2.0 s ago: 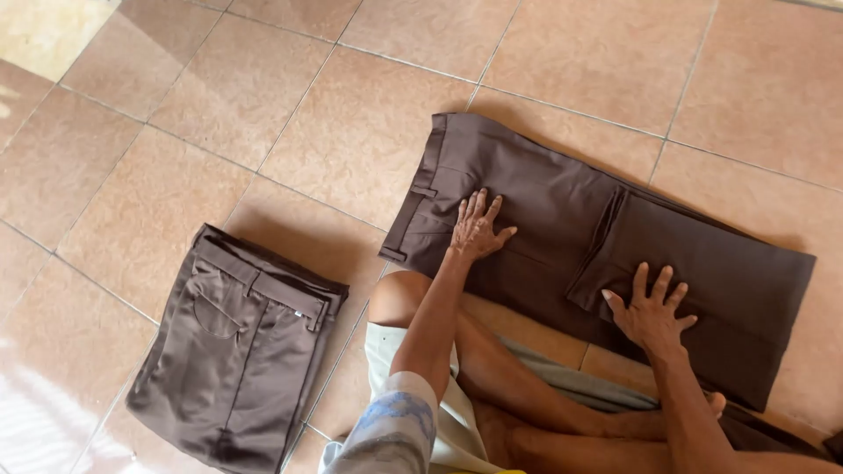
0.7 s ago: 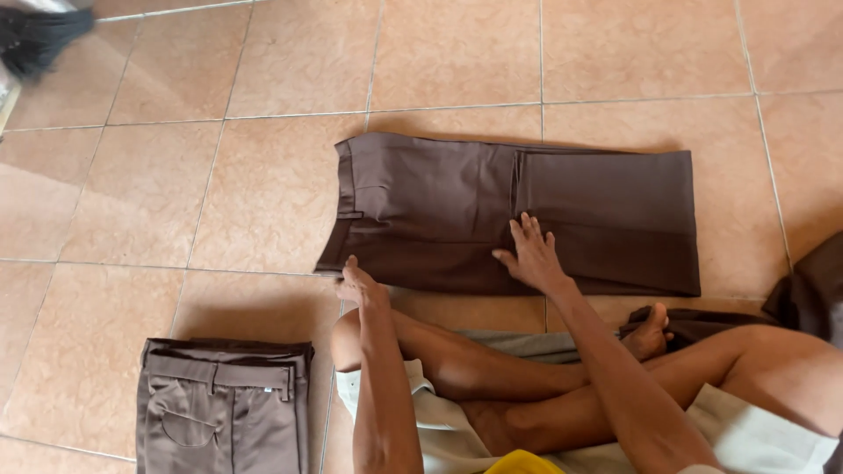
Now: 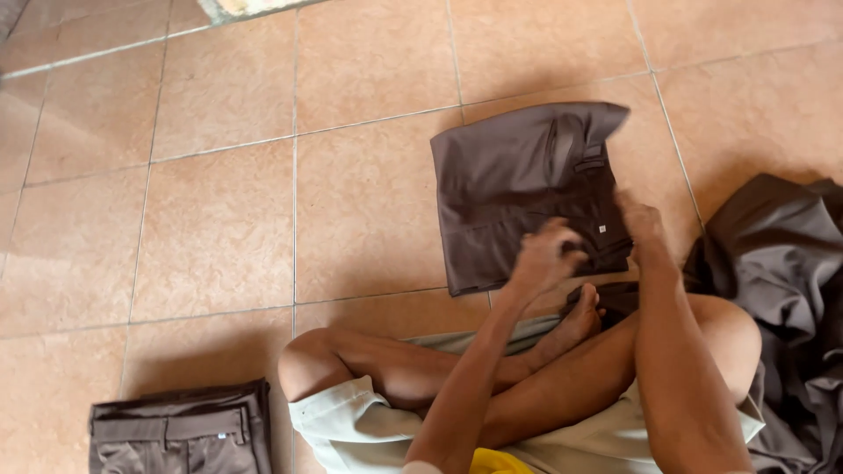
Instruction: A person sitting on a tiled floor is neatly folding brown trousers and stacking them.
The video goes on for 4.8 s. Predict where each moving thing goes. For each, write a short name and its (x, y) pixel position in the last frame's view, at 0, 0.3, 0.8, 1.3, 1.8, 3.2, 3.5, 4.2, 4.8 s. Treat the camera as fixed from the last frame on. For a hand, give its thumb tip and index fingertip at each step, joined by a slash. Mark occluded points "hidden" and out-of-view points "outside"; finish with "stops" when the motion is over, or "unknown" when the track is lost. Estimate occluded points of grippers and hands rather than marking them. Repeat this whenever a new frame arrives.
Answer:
brown trousers: (527, 195) (532, 192) (467, 213) (469, 217) (488, 235) (484, 225) (472, 218) (454, 238) (452, 234)
left hand: (575, 254)/(567, 237) (460, 243)/(441, 246) (420, 279)/(412, 284) (430, 288)/(423, 294) (397, 286)/(385, 295) (402, 290)/(369, 291) (379, 271)/(356, 265) (409, 258)/(403, 235) (468, 215)/(466, 187)
right hand: (628, 185)/(620, 207) (610, 215)/(632, 216) (565, 219)/(571, 223) (535, 245)/(542, 219) (559, 240)/(577, 229) (546, 233)/(559, 198) (526, 239)/(533, 206) (530, 257)/(559, 241) (499, 196)/(501, 190)

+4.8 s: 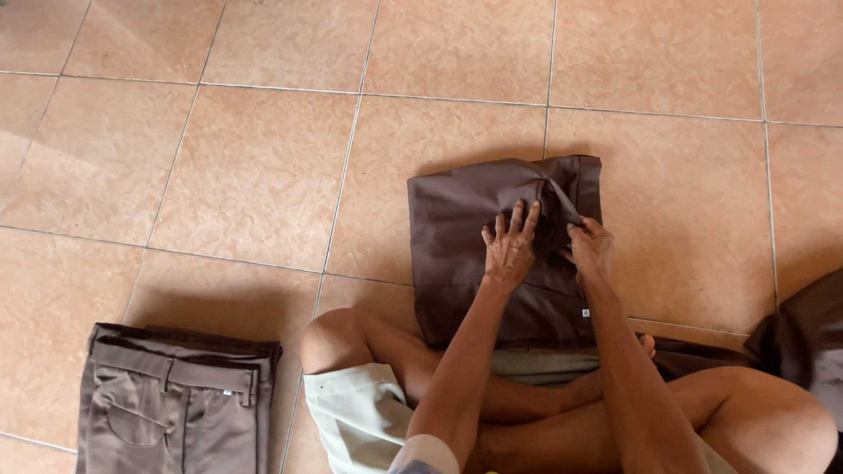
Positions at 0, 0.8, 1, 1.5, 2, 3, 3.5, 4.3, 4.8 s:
brown trousers: (504, 250) (509, 255) (496, 270) (507, 271) (511, 261) (515, 267) (371, 285) (172, 466) (212, 442)
left hand: (528, 236)/(534, 207) (515, 227)/(517, 206) (507, 262)/(507, 235) (463, 287)/(444, 258) (437, 317)/(412, 306) (436, 287)/(427, 285) (330, 262)/(335, 259) outside outside
right hand: (567, 225)/(570, 219) (534, 242)/(533, 216) (540, 276)/(557, 246) (577, 275)/(591, 267) (601, 297)/(620, 297) (602, 288)/(614, 288) unknown

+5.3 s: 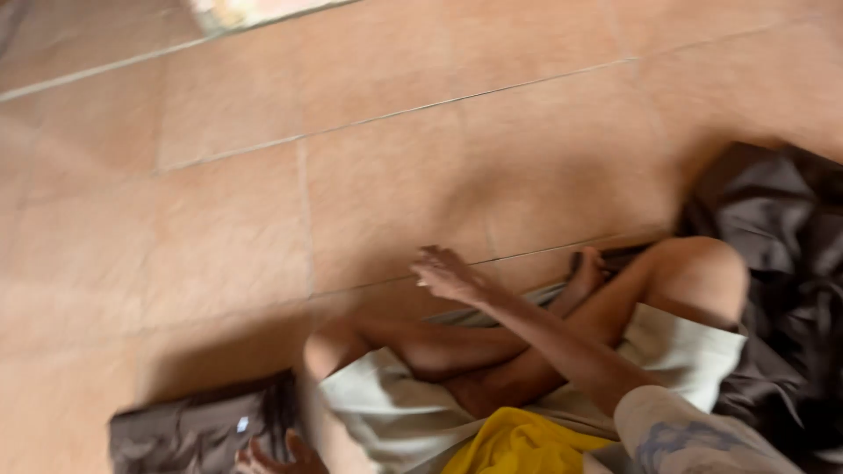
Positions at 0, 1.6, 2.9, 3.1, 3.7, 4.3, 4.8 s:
brown trousers: hidden hidden (517, 316) (492, 332) (429, 312) (441, 313) (457, 295)

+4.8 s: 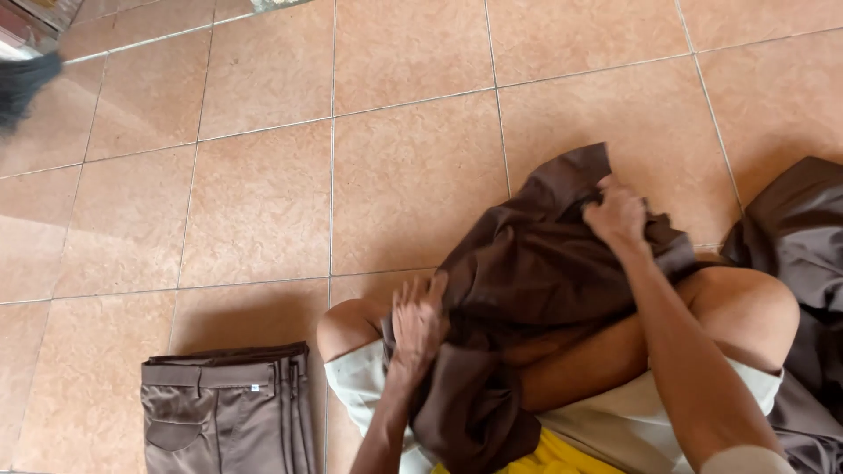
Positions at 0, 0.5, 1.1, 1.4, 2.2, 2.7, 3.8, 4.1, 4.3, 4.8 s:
brown trousers: (527, 276) (488, 224) (473, 227) (476, 223) (478, 213) (487, 236) (443, 260) (453, 259) (445, 259) (463, 255)
left hand: (441, 306)/(446, 275) (394, 252)/(388, 223) (400, 228)/(386, 206) (469, 305)/(457, 284) (509, 264)/(498, 247) (509, 310)/(498, 299) (555, 368)/(550, 307) (555, 365)/(552, 309) (516, 314)/(516, 287) (434, 230)/(425, 212)
right hand: (594, 204)/(605, 188) (596, 207)/(608, 181) (577, 236)/(588, 218) (583, 233)/(592, 222) (580, 163)/(608, 148) (610, 237)/(612, 223) (585, 365)/(572, 332) (582, 367)/(567, 342) (577, 342)/(563, 306) (546, 309)/(555, 252)

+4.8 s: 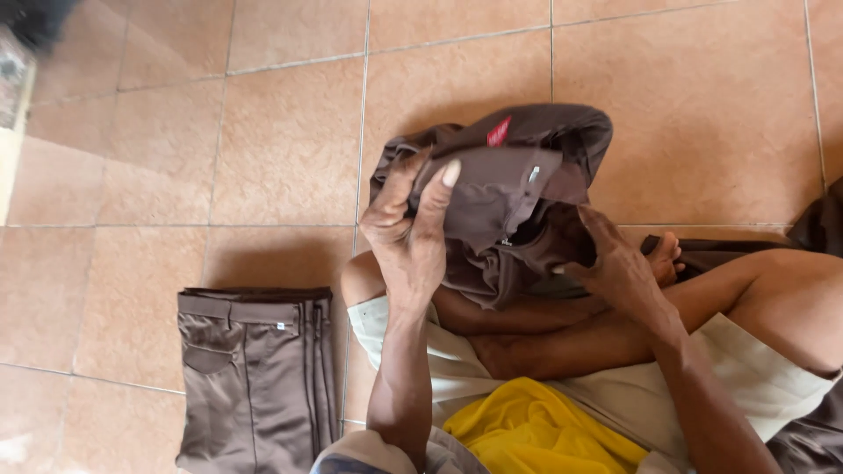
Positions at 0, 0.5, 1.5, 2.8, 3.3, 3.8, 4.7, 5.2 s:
brown trousers: (487, 204) (472, 211) (478, 221) (611, 16) (577, 154) (605, 116) (602, 140) (603, 134)
left hand: (455, 170)/(446, 149) (552, 202)/(557, 190) (533, 239)/(544, 214) (310, 58)/(292, 72) (380, 160)/(370, 176) (400, 158)/(389, 163) (382, 195)/(376, 198) (366, 198)/(361, 198)
right hand: (573, 268)/(589, 206) (586, 223)/(594, 222) (575, 247)/(571, 221) outside (513, 237)/(537, 208) (678, 129)/(727, 90) (662, 198)/(669, 192) (689, 148)/(728, 95)

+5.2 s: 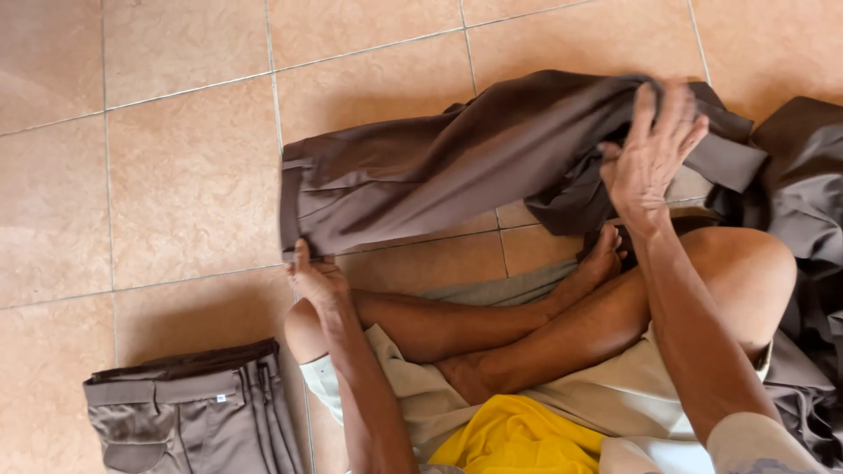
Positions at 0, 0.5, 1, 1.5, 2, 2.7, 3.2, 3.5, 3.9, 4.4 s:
brown trousers: (527, 151) (512, 154) (499, 157) (505, 158) (508, 156) (512, 159) (507, 165) (503, 176) (508, 163) (499, 173)
left hand: (297, 241)/(291, 242) (286, 239)/(285, 252) (286, 243)/(285, 257) (287, 243)/(275, 249) (307, 247)/(299, 247) (300, 258)/(294, 249) (281, 265)/(279, 259) (273, 264)/(273, 259) (272, 267)/(272, 263) (284, 262)/(279, 257)
right hand: (606, 156)/(632, 106) (637, 161)/(633, 151) (595, 129)/(593, 117) (535, 152)/(525, 154) (432, 204)/(411, 178) (472, 138)/(474, 150) (541, 192)/(539, 192) (491, 254)/(506, 236) (469, 225)/(495, 192) (455, 294)/(461, 286)

